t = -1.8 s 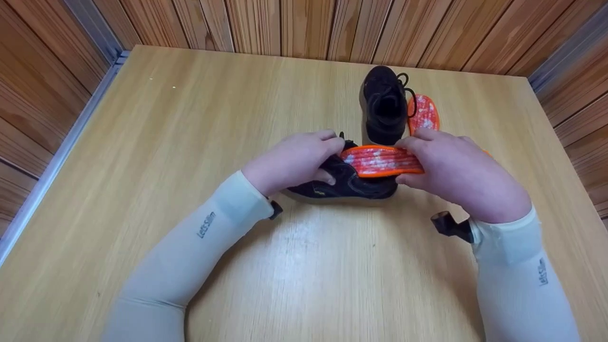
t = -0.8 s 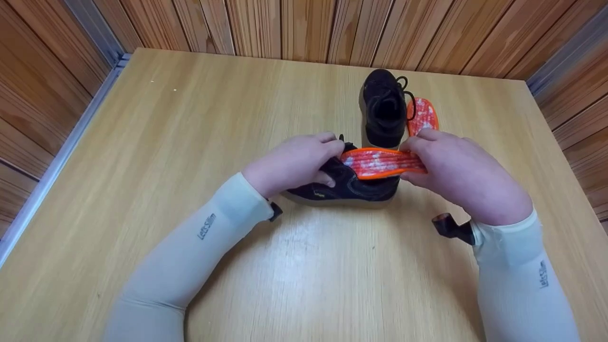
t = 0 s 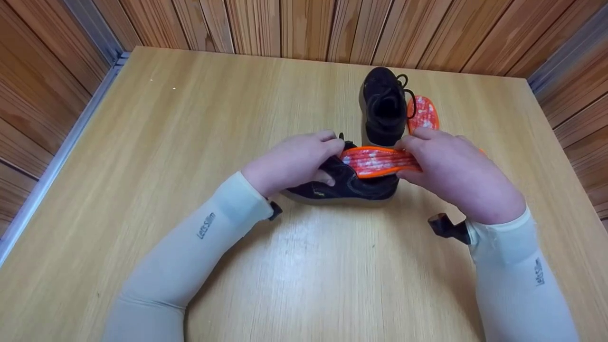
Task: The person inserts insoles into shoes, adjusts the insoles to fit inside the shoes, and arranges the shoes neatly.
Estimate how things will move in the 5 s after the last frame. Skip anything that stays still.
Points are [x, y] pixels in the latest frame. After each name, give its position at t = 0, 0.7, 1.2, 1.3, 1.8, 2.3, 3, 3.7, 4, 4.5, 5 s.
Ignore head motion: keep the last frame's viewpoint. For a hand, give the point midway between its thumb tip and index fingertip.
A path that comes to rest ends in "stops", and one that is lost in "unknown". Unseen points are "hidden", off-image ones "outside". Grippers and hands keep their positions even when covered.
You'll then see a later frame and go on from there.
orange patterned insole: [404, 161] [404, 161] [405, 160] [404, 161] [403, 160] [403, 160] [400, 161] [398, 160] [397, 160] [393, 161] [389, 164]
right hand: [404, 169] [417, 170] [425, 172] [424, 171] [419, 171] [417, 171] [429, 169] [424, 171] [424, 171] [416, 172] [407, 172]

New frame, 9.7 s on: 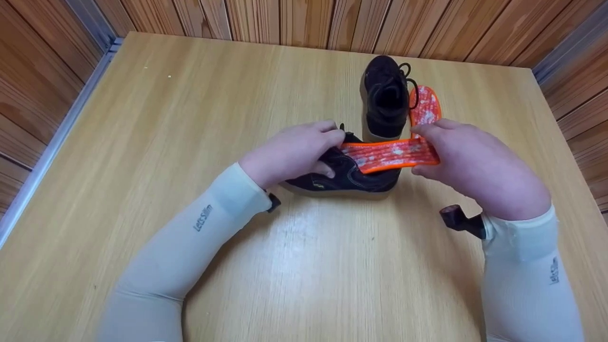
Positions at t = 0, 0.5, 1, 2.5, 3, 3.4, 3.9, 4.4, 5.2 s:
orange patterned insole: [389, 154] [387, 154] [384, 154] [384, 154] [382, 155] [381, 154] [379, 156] [376, 156] [374, 158]
right hand: [418, 157] [416, 163] [412, 163] [409, 165] [401, 168] [399, 163] [397, 159] [388, 157] [385, 160]

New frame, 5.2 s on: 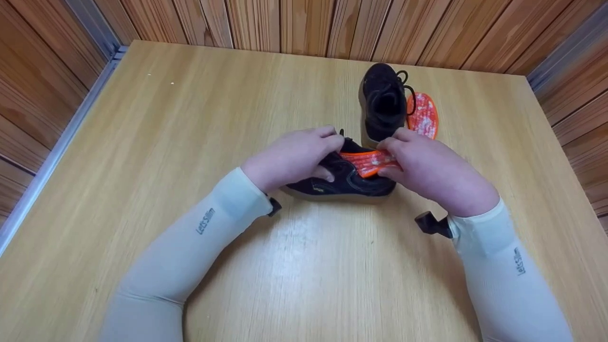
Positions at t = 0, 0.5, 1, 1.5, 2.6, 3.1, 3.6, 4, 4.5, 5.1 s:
right hand: [384, 164] [383, 163] [381, 165] [383, 165] [397, 160] [409, 164] [406, 164] [403, 164] [399, 164] [392, 164]

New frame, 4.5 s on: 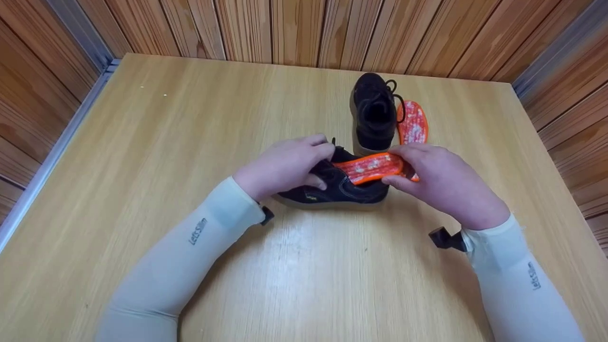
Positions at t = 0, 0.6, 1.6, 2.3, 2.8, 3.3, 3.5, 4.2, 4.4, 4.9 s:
orange patterned insole: [371, 167] [368, 168] [365, 169] [361, 171] [358, 171] [362, 171] [362, 171] [359, 174] stops
right hand: [390, 171] [383, 171] [385, 178] [379, 174] [371, 174] [379, 181] [379, 180] [374, 177] [372, 180] [365, 197]

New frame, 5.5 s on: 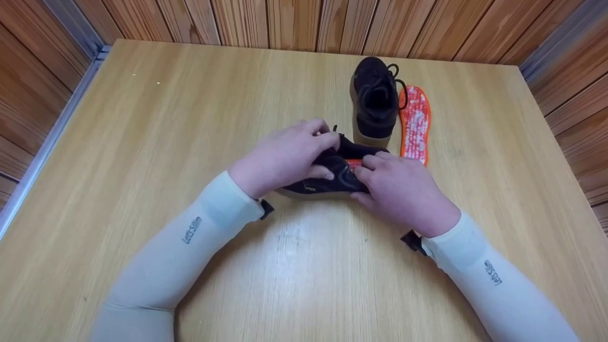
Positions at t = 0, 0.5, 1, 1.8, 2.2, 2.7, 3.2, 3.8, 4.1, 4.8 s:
left hand: [342, 166] [347, 169] [346, 169] [345, 167] [347, 168] [348, 168] [345, 170] [346, 170] [347, 170] [352, 177]
right hand: [360, 187] [357, 183] [357, 182] [359, 183] [384, 188] [389, 186] [371, 192] [368, 191] [370, 192] [363, 187]

